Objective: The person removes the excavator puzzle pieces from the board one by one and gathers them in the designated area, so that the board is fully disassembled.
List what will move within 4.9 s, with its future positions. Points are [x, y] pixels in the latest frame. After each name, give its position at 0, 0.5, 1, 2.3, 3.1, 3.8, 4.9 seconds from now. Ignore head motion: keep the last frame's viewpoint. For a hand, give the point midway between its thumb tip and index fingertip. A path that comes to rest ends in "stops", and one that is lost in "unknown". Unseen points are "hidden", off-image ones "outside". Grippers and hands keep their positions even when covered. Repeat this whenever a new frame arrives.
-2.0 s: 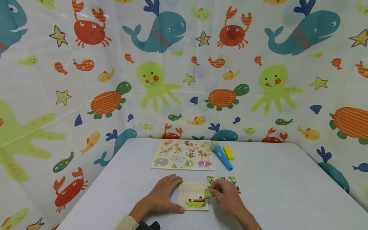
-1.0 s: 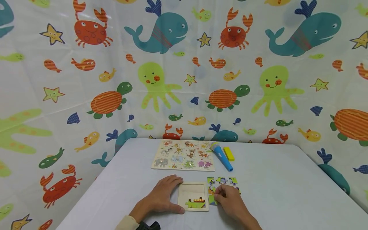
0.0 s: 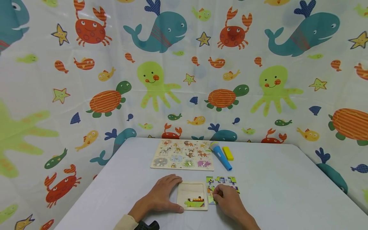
right hand: [210, 196] [210, 196] [209, 197] [208, 196] [194, 202] [190, 207] [191, 205]

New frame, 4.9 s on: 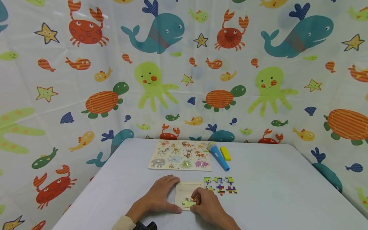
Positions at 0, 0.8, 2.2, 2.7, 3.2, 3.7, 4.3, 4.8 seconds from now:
green edge puzzle piece with excavator track: [189, 203] [189, 202] [204, 198] [210, 198] [216, 199] [220, 201] stops
right hand: [188, 204] [188, 203] [203, 194] [210, 194] [217, 195] [220, 197] [221, 199] [220, 201]

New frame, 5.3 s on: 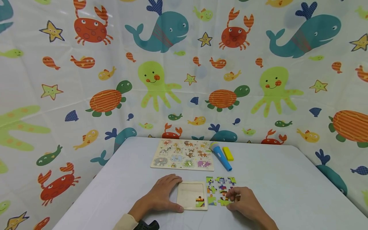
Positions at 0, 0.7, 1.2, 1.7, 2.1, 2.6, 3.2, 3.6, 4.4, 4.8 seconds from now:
green and orange corner puzzle piece: [200, 202] [200, 202] [200, 202] [200, 202] [200, 201] [200, 201] [200, 201] [199, 200] [210, 193] [215, 192]
right hand: [224, 204] [222, 200] [214, 196] [196, 200] [195, 204] [195, 204] [195, 203] [195, 199] [204, 191] [213, 189]

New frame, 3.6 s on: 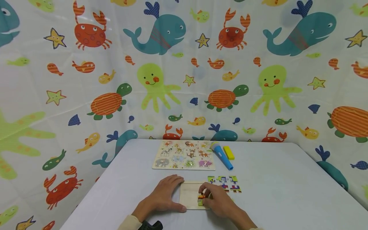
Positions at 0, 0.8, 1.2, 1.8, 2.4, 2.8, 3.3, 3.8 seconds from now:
green and orange corner puzzle piece: [201, 199] [211, 192] [217, 191] [227, 193] [235, 192] [237, 195] [238, 199] [238, 199]
right hand: [197, 199] [206, 190] [214, 189] [223, 188] [232, 189] [235, 192] [236, 196] [237, 197]

